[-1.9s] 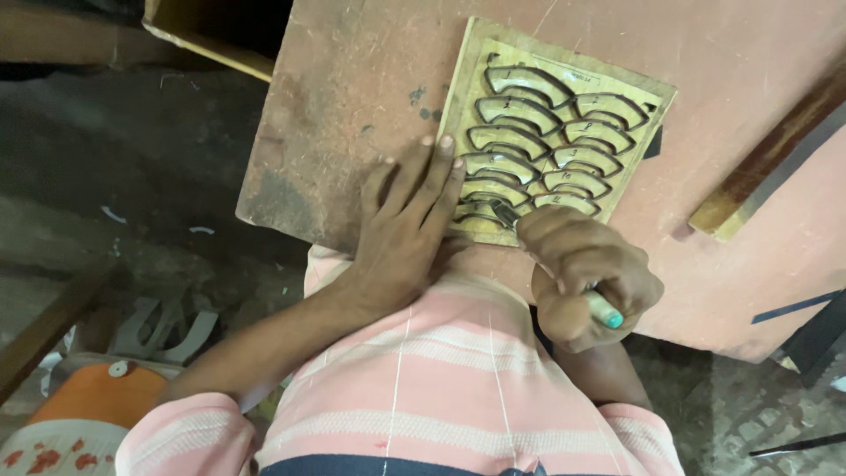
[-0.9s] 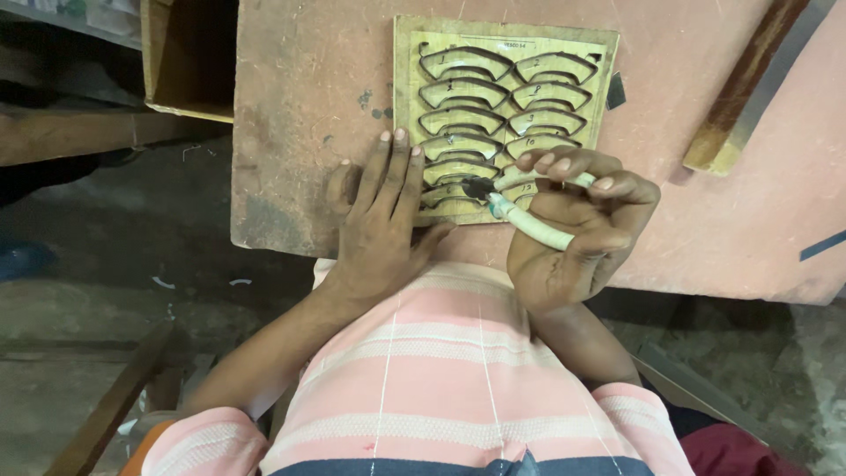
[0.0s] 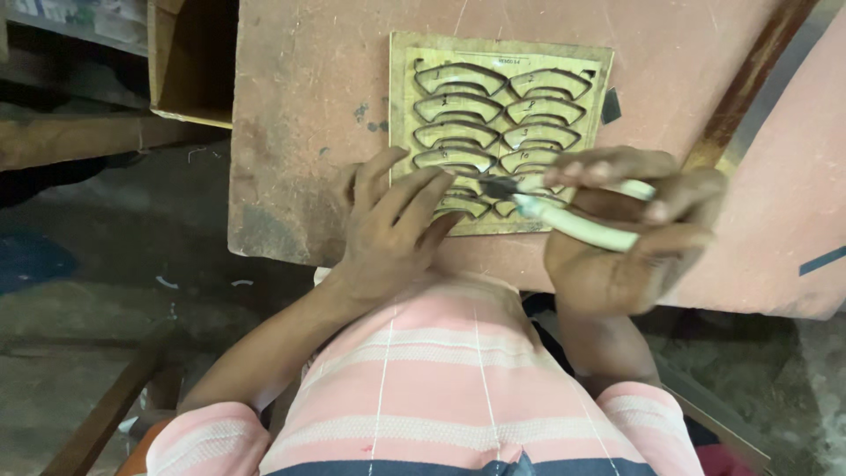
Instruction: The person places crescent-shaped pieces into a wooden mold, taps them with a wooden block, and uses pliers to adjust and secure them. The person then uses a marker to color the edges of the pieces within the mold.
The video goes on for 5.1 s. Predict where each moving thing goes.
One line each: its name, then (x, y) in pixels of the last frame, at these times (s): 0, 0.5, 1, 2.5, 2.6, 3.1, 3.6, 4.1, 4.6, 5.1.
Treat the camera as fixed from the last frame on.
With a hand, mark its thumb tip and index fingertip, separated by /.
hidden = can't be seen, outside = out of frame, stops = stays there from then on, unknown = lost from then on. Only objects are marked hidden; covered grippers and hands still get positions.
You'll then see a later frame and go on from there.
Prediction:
pliers with white-wrapped handles: (562, 201) (498, 200) (546, 202) (498, 201) (497, 199) (499, 197) (487, 229) (560, 191) (547, 232) (535, 243)
wooden mold board with crescent blades: (497, 135) (487, 141) (491, 139) (494, 143) (493, 141) (491, 137) (494, 143) (510, 161) (514, 166) (515, 169)
left hand: (456, 217)/(448, 174) (455, 201)/(447, 170) (458, 204)/(449, 177) (462, 198)/(450, 176) (463, 199)/(450, 175) (459, 196)/(447, 173) (471, 212)/(415, 136) (473, 223)/(416, 133) (476, 225)/(433, 149) (476, 227)/(438, 152)
right hand: (696, 239)/(652, 211) (586, 257)/(542, 214) (641, 248)/(610, 212) (582, 237)/(545, 194) (582, 237)/(545, 188) (570, 228)/(520, 171) (487, 273)/(492, 247) (664, 138)/(642, 137) (643, 280)/(616, 225) (612, 289)/(586, 250)

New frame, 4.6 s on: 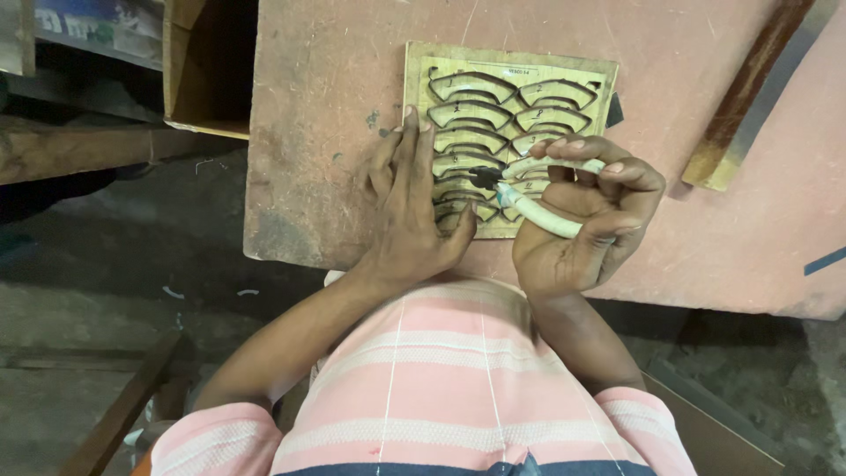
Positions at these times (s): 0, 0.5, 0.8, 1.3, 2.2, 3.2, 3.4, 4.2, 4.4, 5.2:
pliers with white-wrapped handles: (535, 189) (526, 206) (520, 226) (585, 225) (497, 208) (479, 200) (481, 202) (481, 201) (483, 216) (532, 179)
wooden mold board with crescent blades: (505, 141) (507, 146) (503, 149) (495, 150) (484, 180) (481, 173) (480, 173) (479, 173) (470, 175) (494, 184)
left hand: (472, 206)/(425, 125) (472, 208)/(431, 130) (471, 211)/(441, 134) (478, 213)/(458, 147) (463, 214)/(449, 186) (458, 208)/(447, 186) (458, 208)/(447, 185) (461, 214)/(448, 181) (446, 198)/(389, 127) (437, 184)/(393, 117)
right hand: (632, 226)/(603, 178) (603, 242)/(577, 212) (573, 270)/(570, 228) (709, 241)/(687, 208) (578, 229)/(534, 205) (566, 226)/(503, 167) (570, 232)/(505, 168) (549, 212)/(501, 168) (495, 215)/(503, 212) (652, 155)/(602, 150)

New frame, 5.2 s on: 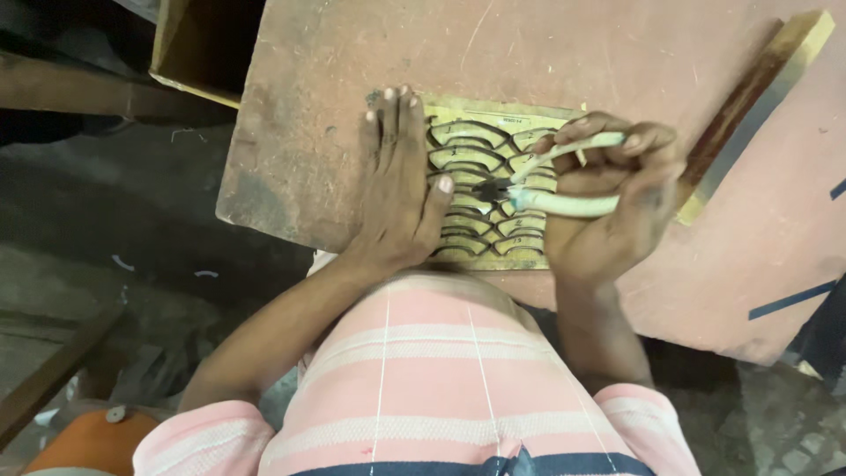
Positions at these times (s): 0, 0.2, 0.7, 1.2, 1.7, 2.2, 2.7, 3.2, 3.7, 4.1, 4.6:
pliers with white-wrapped handles: (549, 180) (549, 200) (517, 244) (526, 224) (519, 224) (509, 248) (593, 226) (537, 197) (535, 184) (527, 178) (523, 173)
wooden mold board with crescent blades: (502, 182) (510, 184) (512, 189) (506, 187) (502, 185) (503, 186) (495, 202) (496, 194) (501, 181) stops
left hand: (446, 175)/(410, 100) (450, 179)/(417, 103) (455, 185)/(423, 111) (453, 191)/(433, 114) (450, 206)/(437, 121) (442, 201)/(424, 122) (432, 207)/(434, 127) (478, 197)/(481, 156) (468, 196)/(475, 163) (472, 186)/(473, 159) (472, 191)/(472, 143)
right hand: (673, 170)/(621, 161) (645, 226)/(616, 183) (549, 301)/(549, 267) (592, 274)/(559, 223) (587, 280)/(559, 224) (476, 292)/(500, 283) (708, 263)/(691, 216) (620, 222)/(584, 201) (616, 226)/(575, 193) (605, 213)/(565, 181) (600, 194)/(554, 149)

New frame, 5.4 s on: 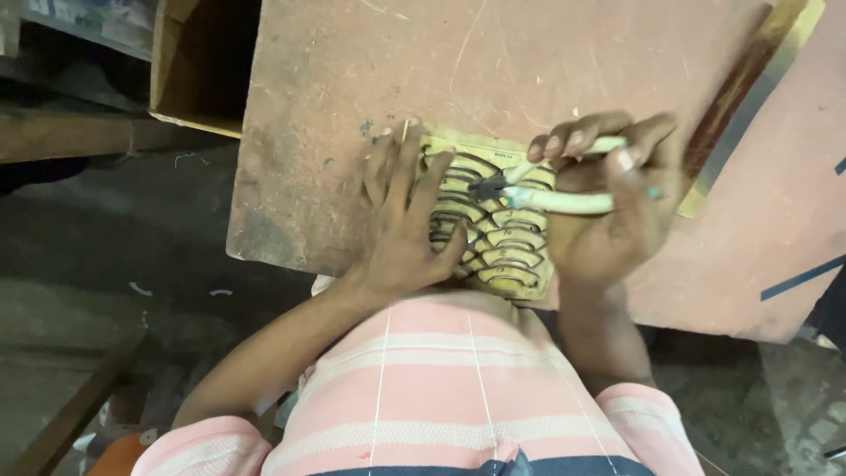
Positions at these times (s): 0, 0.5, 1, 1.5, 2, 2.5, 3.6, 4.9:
pliers with white-wrapped handles: (553, 181) (526, 227) (563, 204) (544, 166) (518, 179) (512, 170) (499, 164) (543, 105)
left hand: (463, 225)/(448, 151) (466, 217)/(468, 193) (451, 223)/(460, 172) (458, 207)/(459, 157) (464, 196)/(459, 163) (463, 194)/(456, 161) (463, 193)/(455, 161) (463, 219)/(427, 108)
right hand: (627, 157)/(629, 156) (593, 257)/(582, 219) (651, 235)/(651, 198) (614, 158)/(594, 156) (596, 206)/(570, 187) (583, 196)/(562, 173) (575, 192)/(543, 154) (623, 27)/(593, 52)

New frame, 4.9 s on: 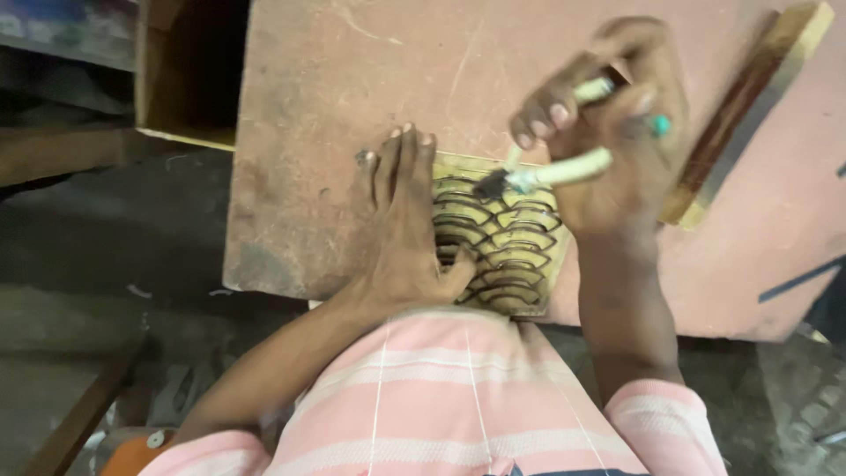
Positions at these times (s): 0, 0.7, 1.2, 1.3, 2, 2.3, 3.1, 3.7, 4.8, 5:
pliers with white-wrapped handles: (549, 152) (525, 239) (495, 268) (511, 256) (488, 269) (564, 212) (534, 185) (520, 182) (559, 174) (552, 196)
left hand: (463, 244)/(422, 136) (464, 224)/(467, 197) (459, 227)/(467, 202) (462, 227)/(464, 200) (459, 227)/(463, 188) (461, 219)/(454, 164) (474, 196)/(466, 166) (471, 193)/(464, 167) (483, 207)/(473, 165) (478, 201)/(474, 169)
right hand: (637, 80)/(603, 95) (600, 286)/(583, 240) (526, 335)/(517, 301) (566, 304)/(556, 263) (538, 322)/(520, 286) (678, 262)/(667, 217) (629, 225)/(577, 179) (592, 215)/(540, 158) (630, 157)/(635, 141) (633, 207)/(625, 179)

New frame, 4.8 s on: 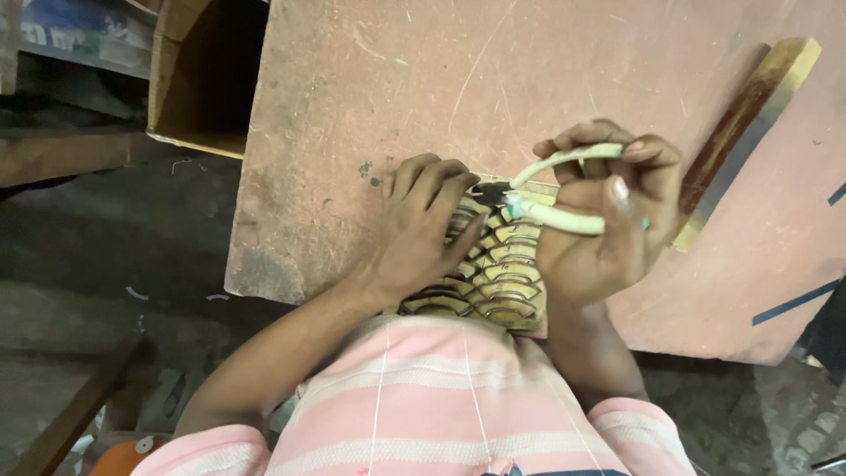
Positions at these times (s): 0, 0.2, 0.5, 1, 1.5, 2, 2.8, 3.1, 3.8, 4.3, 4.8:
pliers with white-wrapped handles: (550, 189) (543, 210) (532, 227) (534, 223) (505, 249) (636, 289) (636, 360) (635, 355) (630, 356) (623, 344) (618, 336)
wooden mold board with crescent blades: (477, 250) (484, 247) (483, 246) (483, 247) (490, 245) (492, 257) (475, 238) (467, 209) (444, 196) (434, 184) (434, 184)
left hand: (479, 221)/(471, 180) (475, 214)/(473, 183) (470, 215)/(476, 182) (481, 215)/(474, 181) (474, 219)/(474, 185) (463, 220)/(469, 192) (429, 169)/(444, 166) (389, 144)/(404, 134) (433, 182)/(452, 166) (344, 230)/(297, 240) (480, 289)/(406, 288)
right hand: (617, 176)/(622, 162) (618, 223)/(613, 197) (586, 266)/(576, 243) (613, 278)/(580, 222) (538, 319)/(516, 287) (719, 319)/(708, 284) (630, 329)/(624, 327) (641, 345)/(630, 329) (640, 352)/(626, 331) (630, 342)/(619, 324) (629, 317)/(613, 308)

